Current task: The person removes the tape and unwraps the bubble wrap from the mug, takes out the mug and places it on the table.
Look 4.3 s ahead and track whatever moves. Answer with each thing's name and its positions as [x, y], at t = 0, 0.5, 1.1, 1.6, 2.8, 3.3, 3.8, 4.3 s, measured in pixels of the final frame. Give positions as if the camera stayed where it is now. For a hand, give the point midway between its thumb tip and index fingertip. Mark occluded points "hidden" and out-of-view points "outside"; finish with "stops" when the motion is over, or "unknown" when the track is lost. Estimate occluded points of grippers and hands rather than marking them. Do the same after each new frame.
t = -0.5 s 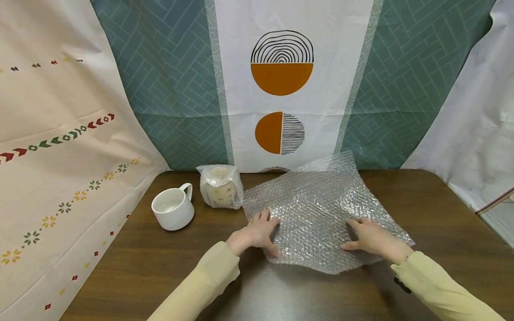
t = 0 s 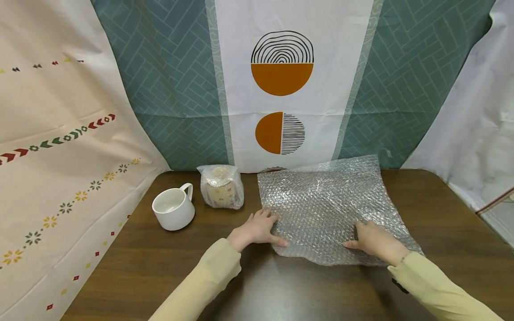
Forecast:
left hand: [281, 230] [279, 228] [273, 211] [246, 186] [205, 183] stops
right hand: [349, 236] [352, 242] [344, 226] [309, 198] [250, 181] [243, 184] [233, 187] [233, 188]

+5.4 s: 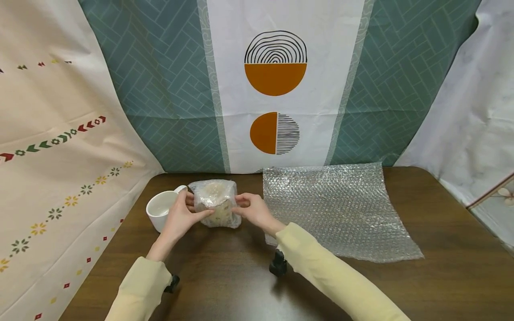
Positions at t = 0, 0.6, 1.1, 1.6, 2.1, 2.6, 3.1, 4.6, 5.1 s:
cream patterned mug: [216, 204] [217, 204] [217, 204] [217, 205] [216, 200] [226, 192] [240, 190] [285, 197] [291, 202]
small bubble wrap sheet: [216, 202] [217, 202] [217, 202] [217, 204] [216, 198] [226, 192] [241, 190] [286, 196] [292, 201]
left hand: [201, 204] [196, 197] [197, 195] [199, 197] [199, 192] [207, 183] [222, 180] [270, 188] [276, 192]
right hand: [229, 204] [233, 195] [229, 194] [229, 195] [228, 189] [238, 181] [254, 179] [302, 187] [308, 192]

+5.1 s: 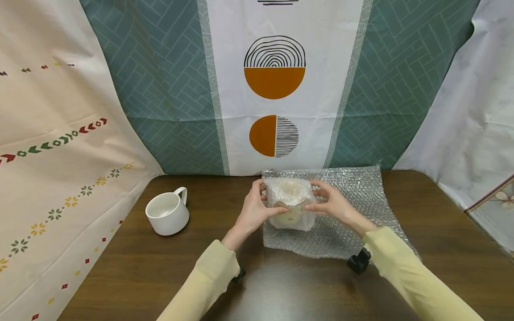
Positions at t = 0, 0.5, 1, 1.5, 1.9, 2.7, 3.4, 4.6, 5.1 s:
right hand: [306, 194] [306, 201] [305, 201] [307, 202] [306, 200] [305, 213] [297, 216] [292, 213] [293, 214]

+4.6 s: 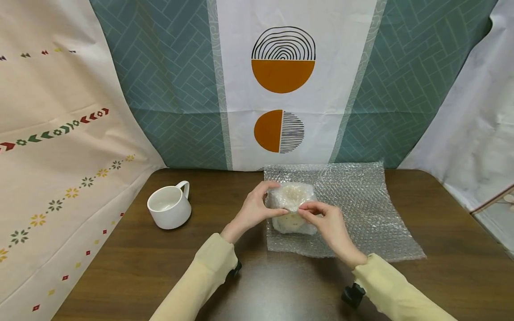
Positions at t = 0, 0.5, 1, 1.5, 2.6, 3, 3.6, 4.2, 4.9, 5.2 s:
right hand: [297, 210] [298, 212] [297, 215] [298, 214] [297, 220] [297, 219] [300, 217] [317, 200] [310, 201] [306, 204]

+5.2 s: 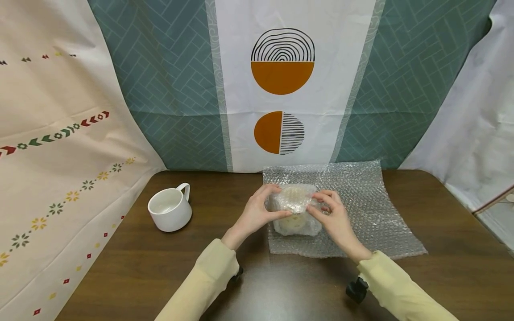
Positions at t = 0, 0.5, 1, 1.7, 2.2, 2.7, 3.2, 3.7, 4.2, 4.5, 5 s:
left hand: [285, 203] [282, 197] [280, 196] [281, 192] [279, 183] [278, 179] [277, 177] [271, 174] [276, 181] [280, 185] [285, 193]

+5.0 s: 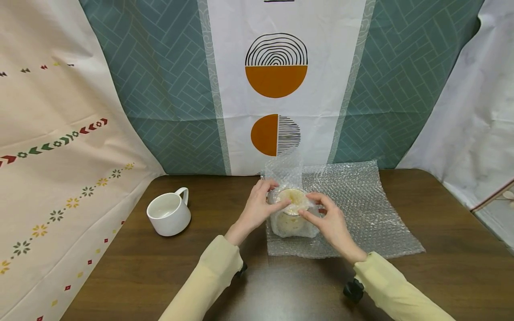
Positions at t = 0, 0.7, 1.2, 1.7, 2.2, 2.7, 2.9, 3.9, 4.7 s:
small bubble wrap sheet: [292, 204] [291, 204] [290, 204] [288, 204] [286, 204] [281, 204] [279, 204] [275, 205] [275, 205]
left hand: [282, 194] [282, 201] [279, 199] [272, 200] [266, 201] [249, 197] [243, 195] [228, 208] [238, 195]

